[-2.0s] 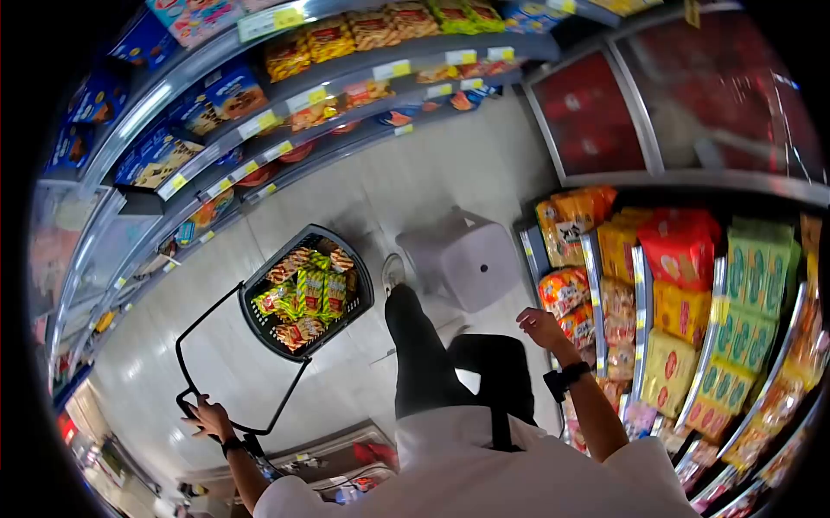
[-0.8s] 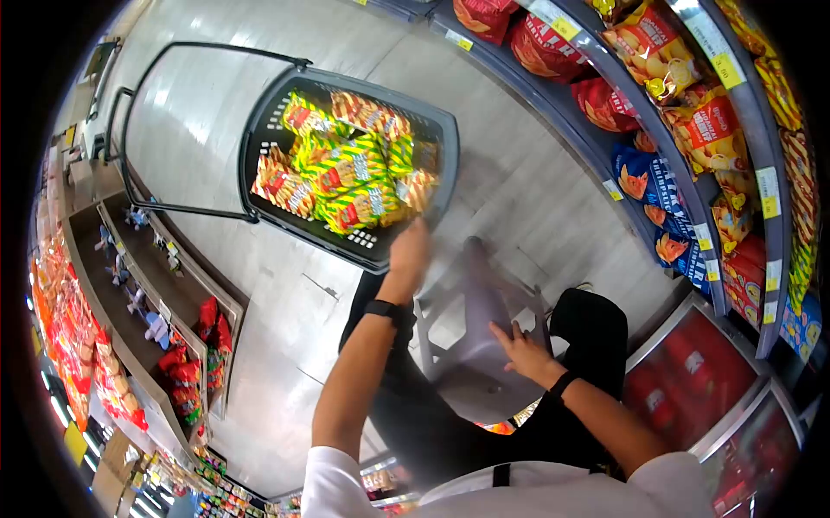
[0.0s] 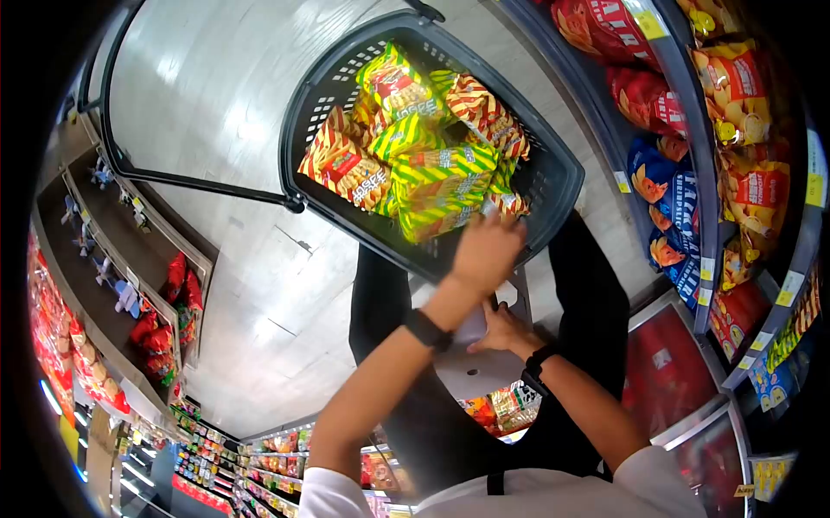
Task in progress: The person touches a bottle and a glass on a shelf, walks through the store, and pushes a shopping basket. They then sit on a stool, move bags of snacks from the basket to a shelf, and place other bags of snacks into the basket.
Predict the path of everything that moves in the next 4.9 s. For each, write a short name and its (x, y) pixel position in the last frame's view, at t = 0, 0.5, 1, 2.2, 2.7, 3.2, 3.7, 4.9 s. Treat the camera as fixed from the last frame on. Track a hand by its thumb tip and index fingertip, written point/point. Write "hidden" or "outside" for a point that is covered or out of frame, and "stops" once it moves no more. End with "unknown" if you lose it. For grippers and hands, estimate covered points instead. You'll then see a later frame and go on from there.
gray plastic stool: (480, 350) (467, 319) (480, 311) (473, 322) (473, 322) (473, 322) (473, 322) (496, 344)
green-yellow striped snack bag: (438, 188) (471, 207) (438, 339) (491, 350) (397, 320) (365, 317) (402, 357) (437, 201)
green-yellow striped snack bag: hidden hidden (482, 207) (482, 207) (467, 193) (461, 237) (437, 293) (457, 208)
left hand: (504, 245)/(513, 223) (457, 187)/(461, 154) (411, 248)/(394, 203) (452, 285)/(443, 241) (374, 251)/(372, 219) (356, 243)/(365, 214) (407, 281)/(413, 216) (403, 216)/(429, 199)
right hand: (473, 346)/(484, 289) (474, 357)/(477, 304) (467, 342)/(474, 322) (568, 339)/(584, 302) (474, 215)/(460, 180) (484, 256)/(477, 215) (422, 272)/(437, 232) (472, 316)/(486, 288)

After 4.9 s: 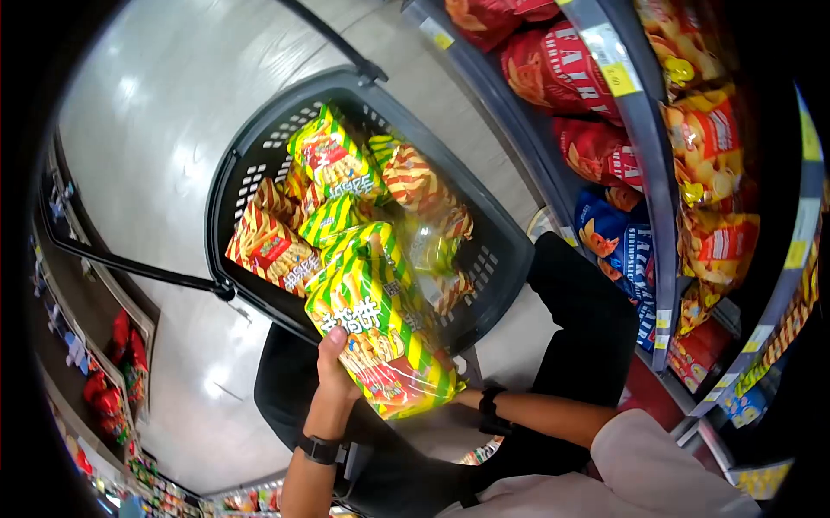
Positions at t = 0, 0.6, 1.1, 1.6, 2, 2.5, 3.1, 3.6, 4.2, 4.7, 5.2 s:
gray plastic stool: (447, 421) (488, 392) (500, 373) (492, 370) (492, 370) (492, 370) hidden hidden hidden hidden hidden
green-yellow striped snack bag: (370, 334) (395, 307) (378, 364) (312, 394) (328, 347) (507, 472) outside outside (696, 496) (687, 482) (706, 468)
green-yellow striped snack bag: (396, 304) (428, 264) (415, 333) (326, 369) (362, 308) (548, 432) (673, 508) (688, 492) (703, 474) (696, 463) (712, 474)
green-yellow striped snack bag: hidden hidden hidden (436, 256) (451, 259) (682, 389) (706, 423) (709, 422) (738, 428) (773, 370) (776, 369)
left hand: (335, 323)/(365, 294) (347, 311)/(372, 263) (330, 377)/(342, 309) (256, 420)/(262, 355) (275, 365)/(299, 319) (489, 512)/(505, 432) outside outside/(707, 506) outside/(736, 468) (710, 496)/(713, 451) (725, 475)/(728, 438)
right hand: (420, 396)/(432, 362) (488, 355)/(495, 338) (489, 349)/(498, 343) (419, 261)/(438, 251) (449, 279)/(458, 257) (713, 416)/(729, 374) (735, 425)/(740, 411) (723, 437)/(732, 416) (730, 462)/(749, 425) (784, 387)/(790, 371) outside/(710, 503)

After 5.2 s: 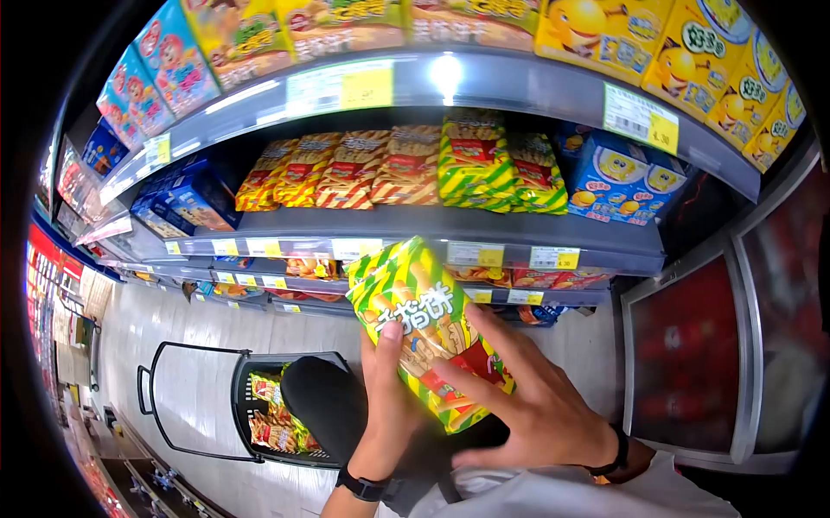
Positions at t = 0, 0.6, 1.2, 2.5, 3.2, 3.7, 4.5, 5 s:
green-yellow striped snack bag: (421, 339) (431, 311) (343, 363) (329, 377) stops
green-yellow striped snack bag: (438, 330) (553, 168) (522, 166) (496, 114) hidden hidden hidden hidden
green-yellow striped snack bag: (475, 158) (475, 158) (475, 158) (466, 110) (457, 101) (477, 107) (467, 115) (473, 118)
left hand: (378, 320)/(406, 294) (422, 308)/(419, 296) (329, 364)/(335, 350) (314, 385)/(322, 367) (318, 384)/(325, 367) (321, 382)/(329, 366) (325, 385)/(329, 367) unknown
right hand: (468, 446)/(447, 353) (553, 219)/(572, 165) (516, 212)/(518, 153) (490, 129)/(475, 87) (477, 115)/(460, 68) (455, 106)/(430, 97) (457, 104)/(426, 95) (466, 111)/(432, 94)

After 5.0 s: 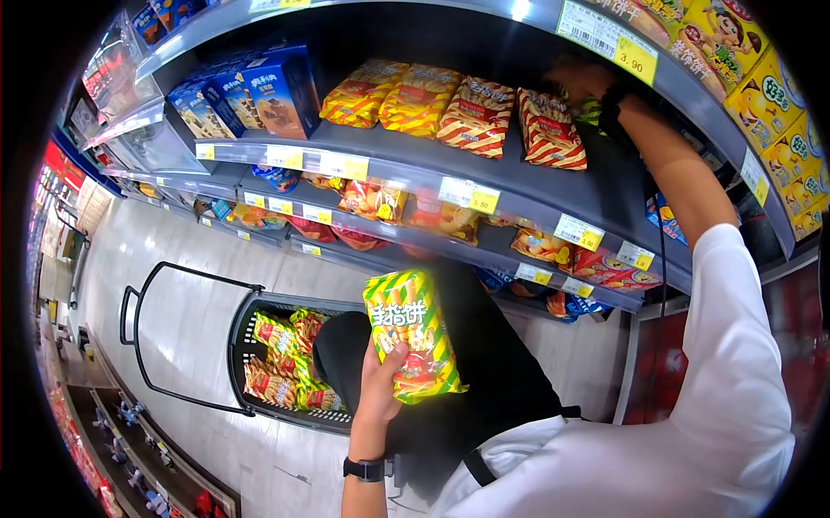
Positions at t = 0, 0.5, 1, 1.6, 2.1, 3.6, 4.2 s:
green-yellow striped snack bag: (412, 337) (410, 338) (487, 296) (625, 174) (615, 164) (622, 176) (622, 176)
bunch of green-yellow striped snack bags: hidden hidden hidden hidden (309, 375) (340, 384) (331, 391)
red-striped snack bag: (551, 129) (540, 130) stops
right hand: (581, 101)/(552, 73) (538, 142)/(542, 112) (528, 361)/(533, 270) (638, 205)/(644, 172) (608, 187)/(621, 162) (549, 203)/(564, 178) (550, 224)/(566, 191)

